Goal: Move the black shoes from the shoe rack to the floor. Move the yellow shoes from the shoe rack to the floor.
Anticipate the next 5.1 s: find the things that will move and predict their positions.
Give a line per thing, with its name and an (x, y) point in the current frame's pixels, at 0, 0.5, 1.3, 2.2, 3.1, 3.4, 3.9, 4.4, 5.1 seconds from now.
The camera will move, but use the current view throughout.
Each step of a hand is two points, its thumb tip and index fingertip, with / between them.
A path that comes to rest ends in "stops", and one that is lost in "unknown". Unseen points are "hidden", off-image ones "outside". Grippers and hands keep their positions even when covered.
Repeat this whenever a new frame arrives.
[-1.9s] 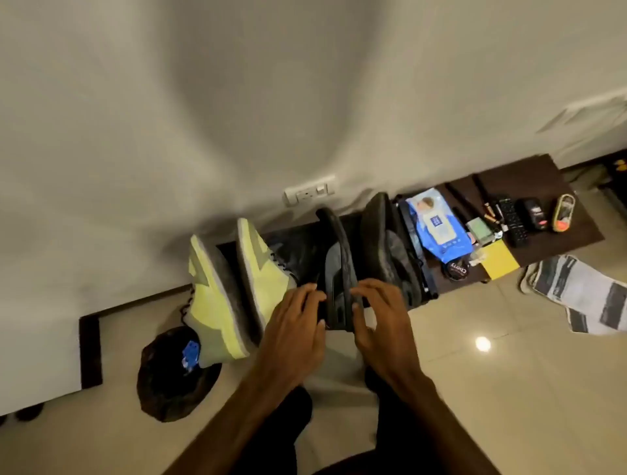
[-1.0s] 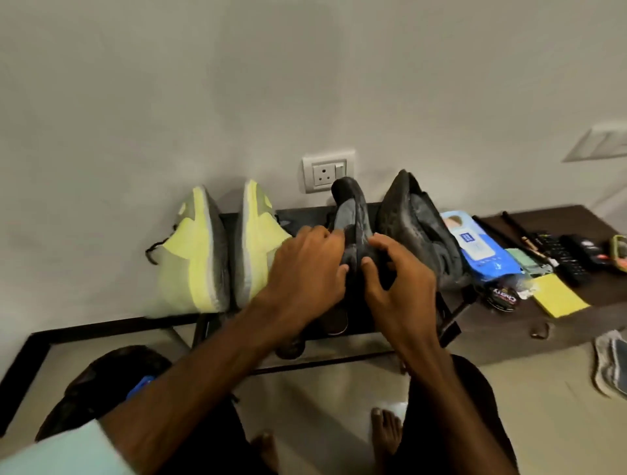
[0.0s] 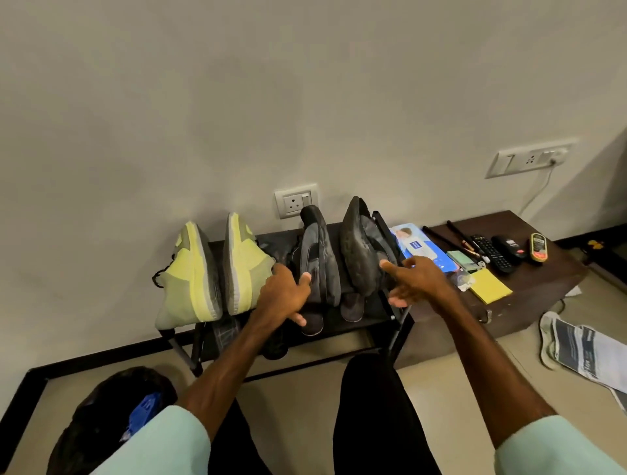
black sneaker: (318, 258) (321, 254) (468, 335) (454, 400) (438, 398) (446, 398) (447, 399) (457, 413) hidden
black sneaker: (368, 247) (365, 245) (531, 362) (481, 428) (483, 423) (482, 422) (485, 416) (499, 421) hidden
yellow and grey sneaker: (189, 279) (189, 279) (189, 279) hidden hidden hidden hidden hidden (182, 266)
left hand: (309, 272)/(285, 272) (325, 277)/(316, 278) (510, 372)/(443, 347) (458, 426)/(444, 401) (444, 431)/(439, 425) (441, 431)/(439, 424) (441, 428)/(436, 415) (418, 335)/(409, 333) (215, 311)/(197, 285)
right hand: (379, 263)/(398, 275) (371, 268)/(377, 263) (520, 364)/(546, 336) (472, 451)/(482, 451) (469, 468)/(471, 467) (467, 470)/(469, 471) (445, 455)/(466, 458) (412, 350)/(413, 345) (262, 314)/(264, 275)

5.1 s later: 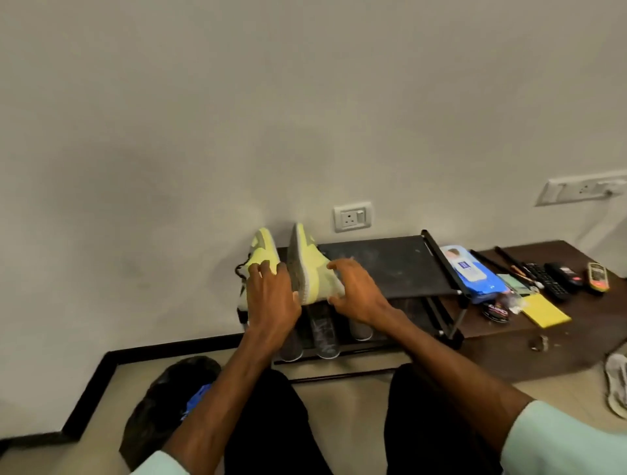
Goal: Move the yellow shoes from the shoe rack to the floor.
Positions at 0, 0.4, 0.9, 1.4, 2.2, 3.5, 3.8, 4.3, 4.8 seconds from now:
yellow and grey sneaker: (260, 262) (261, 266) (263, 266) (249, 277) outside outside outside outside outside
yellow and grey sneaker: (313, 266) (312, 265) (310, 264) (296, 251) (167, 412) (216, 469) (209, 456) (217, 462) (212, 470)
left hand: (296, 294)/(283, 272) (281, 296)/(240, 283) (272, 291)/(259, 293) (260, 278)/(238, 274) (77, 468)/(71, 456) outside outside outside outside
right hand: (333, 302)/(334, 270) (322, 291)/(336, 298) (315, 291)/(316, 289) (309, 284)/(323, 279) (152, 430)/(178, 390) (221, 466)/(226, 461) (219, 466)/(223, 463) outside outside

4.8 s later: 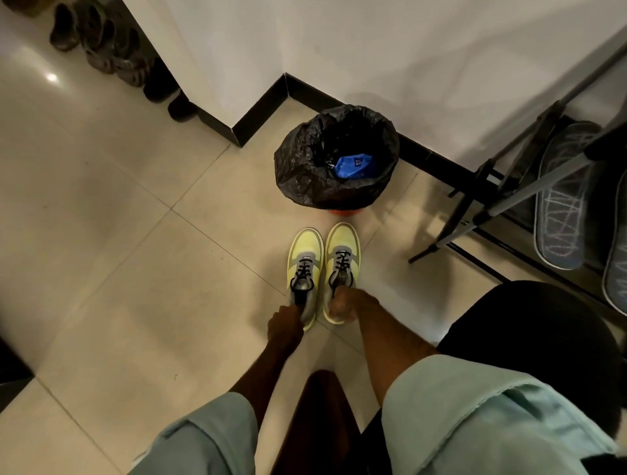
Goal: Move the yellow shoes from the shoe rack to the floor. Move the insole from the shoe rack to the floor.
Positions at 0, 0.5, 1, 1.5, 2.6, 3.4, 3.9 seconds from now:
yellow and grey sneaker: (305, 274) (315, 257) stops
left hand: (298, 321)/(293, 310) (329, 258)/(326, 253) (624, 245)/(625, 243) outside outside outside outside
right hand: (331, 315)/(337, 303) (343, 243)/(340, 244) outside/(612, 257) outside outside outside outside

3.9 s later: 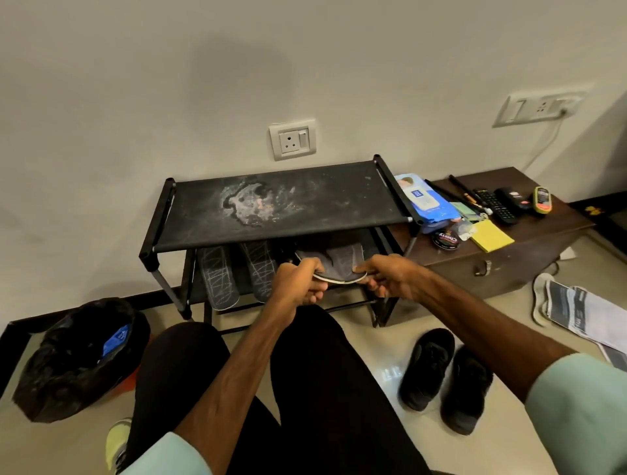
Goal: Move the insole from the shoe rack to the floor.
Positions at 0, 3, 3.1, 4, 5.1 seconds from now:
plain dark insole: (318, 266) hidden (338, 337) (338, 318) hidden
dark insole with faint zigzag: (345, 261) (364, 338) (364, 339) (370, 338) (370, 338)
right hand: (355, 275)/(361, 277) (379, 371)/(384, 378) (378, 376)/(384, 381) (322, 282)/(318, 291) (265, 289)/(266, 295)

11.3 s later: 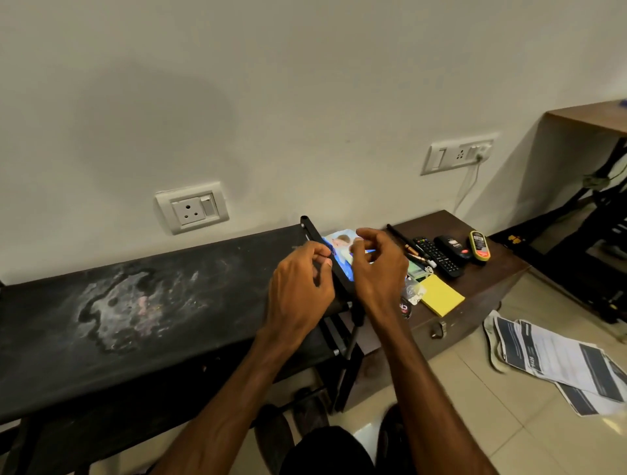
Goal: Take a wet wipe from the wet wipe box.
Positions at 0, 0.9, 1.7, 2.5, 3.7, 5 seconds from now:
blue wet wipe pack: (343, 251) (359, 244) (363, 226) (362, 228) (364, 236) (366, 237)
left hand: (326, 261)/(329, 255) (356, 248)/(355, 243) (358, 229)/(364, 234) (360, 228)/(362, 233) (354, 231)/(360, 234) (356, 231)/(359, 233)
right hand: (361, 240)/(358, 232) (361, 253)/(372, 261) (368, 235)/(372, 233) (377, 228)/(374, 229) (411, 229)/(397, 220) (377, 229)/(381, 233)

